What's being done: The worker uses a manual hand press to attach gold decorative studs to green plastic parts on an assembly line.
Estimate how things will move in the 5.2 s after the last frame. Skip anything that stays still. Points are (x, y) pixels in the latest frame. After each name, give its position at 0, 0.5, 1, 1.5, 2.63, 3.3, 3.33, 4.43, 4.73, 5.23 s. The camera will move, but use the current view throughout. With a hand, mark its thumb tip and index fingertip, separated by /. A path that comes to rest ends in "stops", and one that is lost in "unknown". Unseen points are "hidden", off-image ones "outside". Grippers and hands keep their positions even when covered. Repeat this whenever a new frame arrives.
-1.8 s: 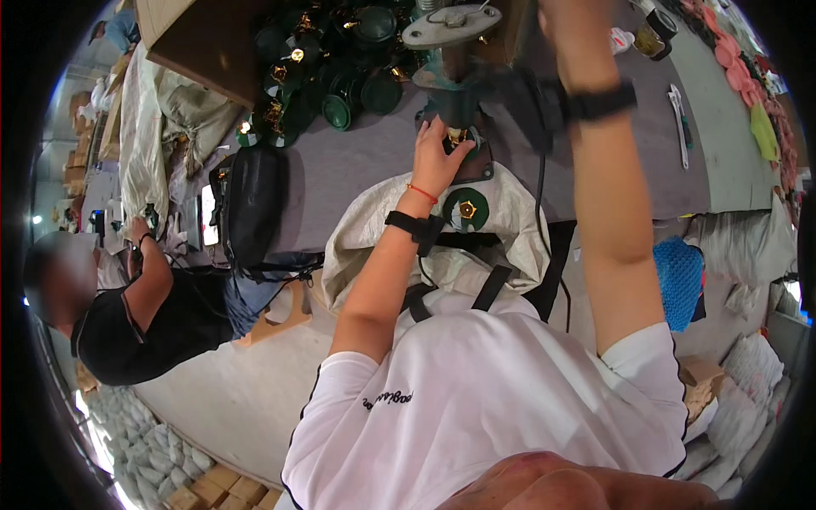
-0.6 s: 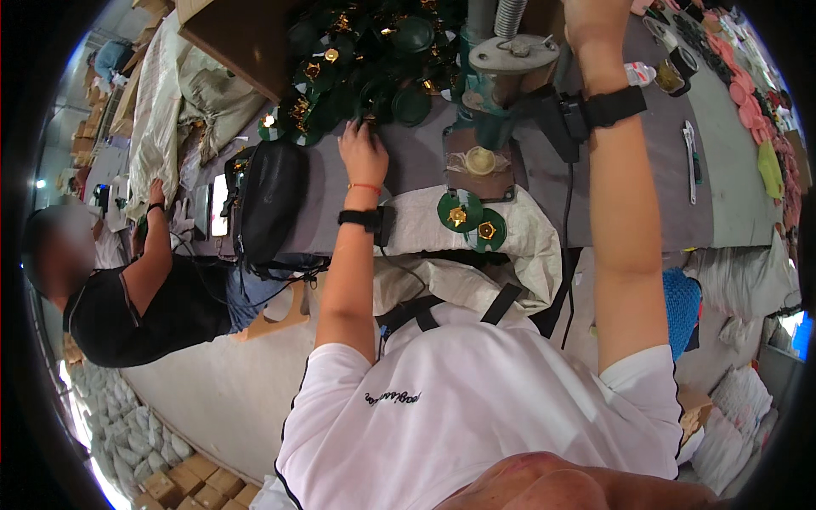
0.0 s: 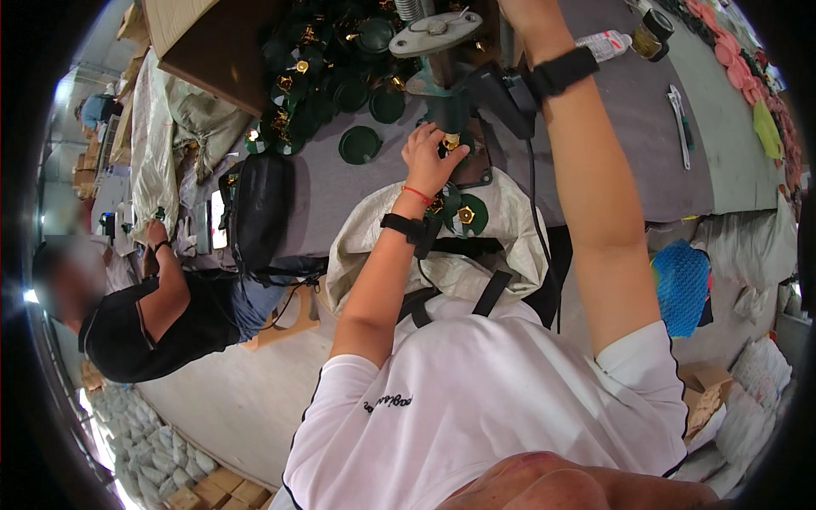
green plastic disc with gold stud: (450, 140) (438, 142) (434, 184) (434, 184) (434, 184) (434, 184) (434, 184) hidden hidden hidden
green plastic disc with gold stud: (360, 144) (360, 144) (360, 144) (422, 130) (451, 148) (449, 183) (448, 182) (441, 209) stops
left hand: (462, 150)/(448, 135) (467, 152)/(452, 133) (401, 152)/(373, 135) (420, 146)/(414, 155) (458, 160)/(444, 140) (470, 184)/(458, 162) (453, 170)/(440, 151) (458, 156)/(444, 137) (463, 154)/(449, 137) (467, 162)/(451, 140)
right hand: outside (548, 227)/(545, 219) outside outside (578, 194)/(564, 194) outside outside outside (547, 231)/(542, 226) outside

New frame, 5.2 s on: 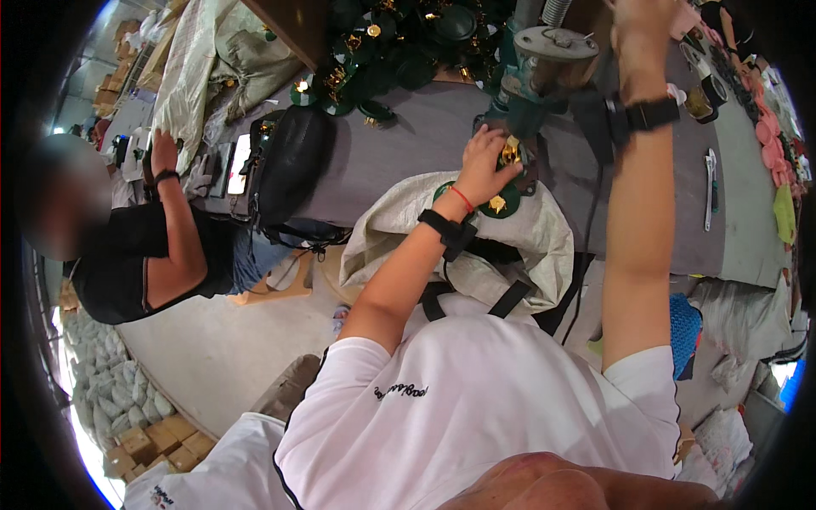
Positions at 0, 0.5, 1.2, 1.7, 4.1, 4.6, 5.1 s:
press lever with red knob: hidden hidden (642, 120) (644, 130) (601, 61) (621, 82) (642, 107)
green plastic disc with gold stud: (509, 152) (502, 199) (502, 199) (502, 199) hidden hidden hidden
green plastic disc with gold stud: (375, 113) (378, 123) (500, 153) (506, 149) (477, 227) (477, 227) hidden
left hand: (514, 171)/(503, 146) (373, 124)/(373, 107) (498, 159)/(488, 139) (512, 159)/(504, 141) (422, 99)/(404, 80) (475, 155)/(464, 135) (501, 162)/(488, 143)
right hand: outside outside (669, 100)/(641, 91) (682, 120)/(658, 111) outside outside (680, 106)/(652, 109)

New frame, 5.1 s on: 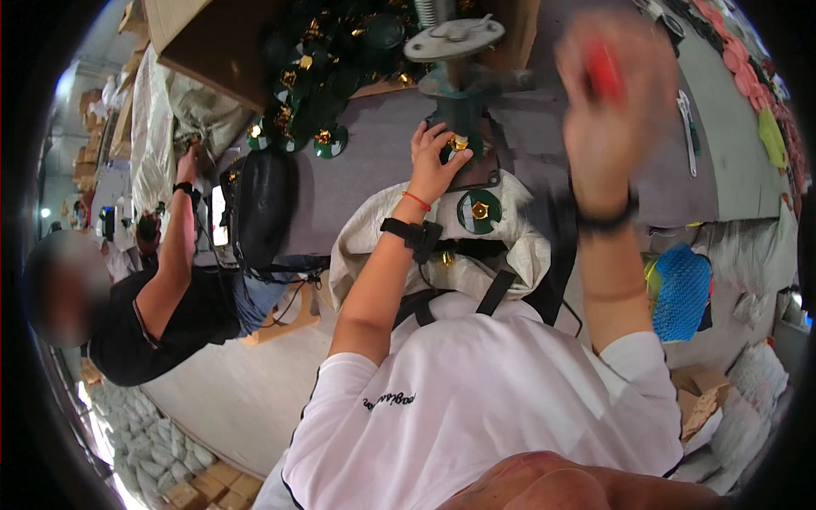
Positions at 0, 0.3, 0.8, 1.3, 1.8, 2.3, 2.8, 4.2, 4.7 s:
press lever with red knob: (589, 73) (548, 140) (552, 138) (556, 136) (561, 134) (546, 0) hidden hidden hidden
green plastic disc with gold stud: (456, 145) (460, 144) (456, 186) (446, 204) (446, 204) (446, 204) (446, 204) hidden hidden
green plastic disc with gold stud: (328, 140) (328, 140) (328, 140) (403, 124) (472, 143) (473, 143) (470, 188) (470, 188) hidden
green plastic disc with gold stud: hidden hidden hidden hidden hidden hidden (306, 66) (477, 155) (456, 227)
green plastic disc with gold stud: hidden hidden hidden hidden hidden hidden hidden (417, 163) (421, 144)
left hand: (470, 156)/(454, 137) (482, 155)/(469, 127) (475, 184)/(465, 157) (410, 132)/(394, 112) (474, 155)/(459, 119) (481, 154)/(472, 137) (323, 75)/(297, 63) (480, 165)/(473, 141) (426, 145)/(418, 129)
right hand: (634, 61)/(602, 71) (565, 250)/(560, 234) outside outside (579, 218)/(569, 215) outside outside outside outside

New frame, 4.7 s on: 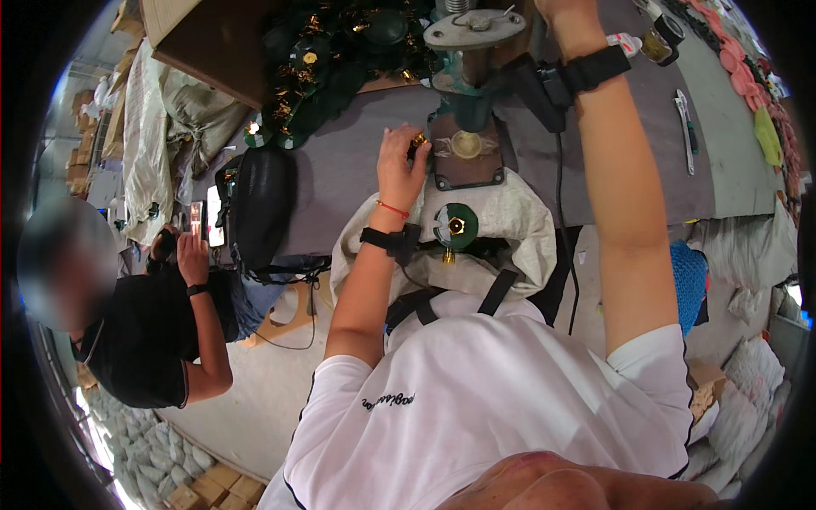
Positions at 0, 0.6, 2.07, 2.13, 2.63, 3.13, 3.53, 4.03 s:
press lever with red knob: hidden (604, 125) hidden hidden hidden (586, 55) (551, 136) hidden
green plastic disc with gold stud: (418, 144) (464, 144) (466, 199) stops
green plastic disc with gold stud: hidden hidden (429, 137) (418, 132) (452, 151) (460, 145) (468, 144) (448, 159)
left hand: (423, 145)/(415, 129) (466, 150)/(452, 129) (422, 142)/(408, 139) (420, 138)/(407, 135) (434, 153)/(439, 139) (465, 151)/(449, 133) (475, 148)/(460, 124) (457, 167)/(446, 147)
right hand: outside (637, 117)/(605, 115) outside outside outside (594, 25)/(571, 28) (574, 223)/(565, 217) (540, 105)/(547, 85)

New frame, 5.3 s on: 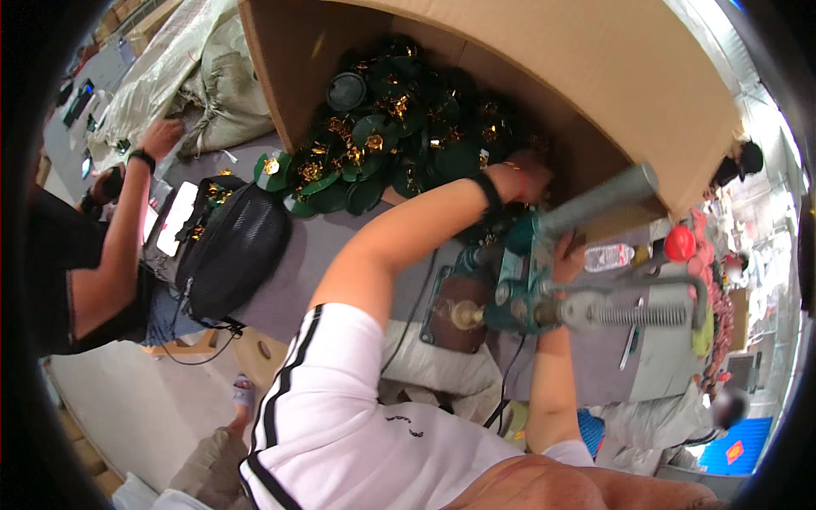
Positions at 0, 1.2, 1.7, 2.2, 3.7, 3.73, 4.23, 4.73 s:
heap of green and gold discs: (408, 134) (415, 145) (403, 155) (403, 154) (395, 162) (395, 164) (415, 233) (375, 206)
left hand: (542, 198)/(541, 180) (466, 189)/(478, 181) (543, 205)/(541, 201) (504, 223)/(513, 216) (437, 222)/(468, 220) (436, 225)/(461, 222) (400, 227)/(402, 178) (348, 319)/(312, 264)

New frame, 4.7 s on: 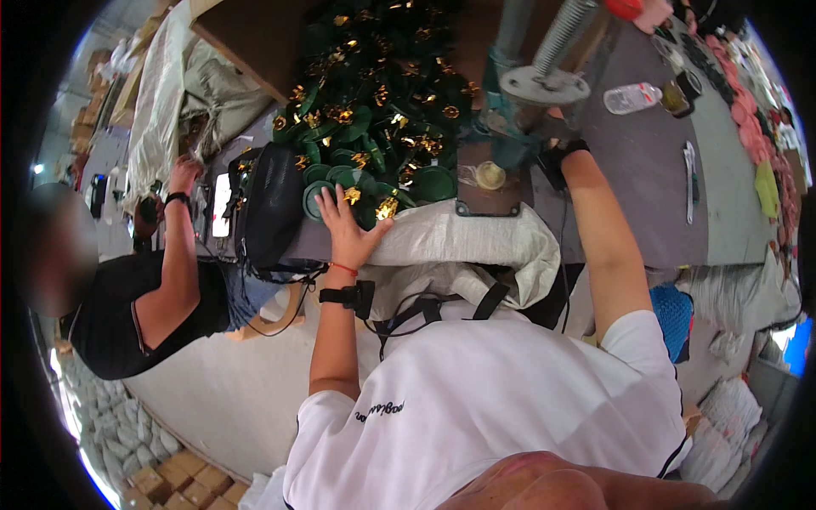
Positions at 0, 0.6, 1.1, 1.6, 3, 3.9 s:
green plastic disc with gold stud: hidden (555, 149) (524, 182) (499, 172) (476, 205) hidden
white woven sack: (459, 255) (459, 255) (459, 255) (459, 255) (459, 255) (463, 279)
left hand: (390, 223)/(339, 186) (439, 254)/(433, 229) (479, 214)/(472, 187) (498, 186)/(493, 153) (483, 214)/(474, 202) (453, 298)/(433, 273)
right hand: (526, 105)/(525, 83) (569, 145)/(575, 138) (521, 194)/(524, 186) (533, 196)/(521, 187) (615, 116)/(601, 96) (534, 359)/(523, 363)

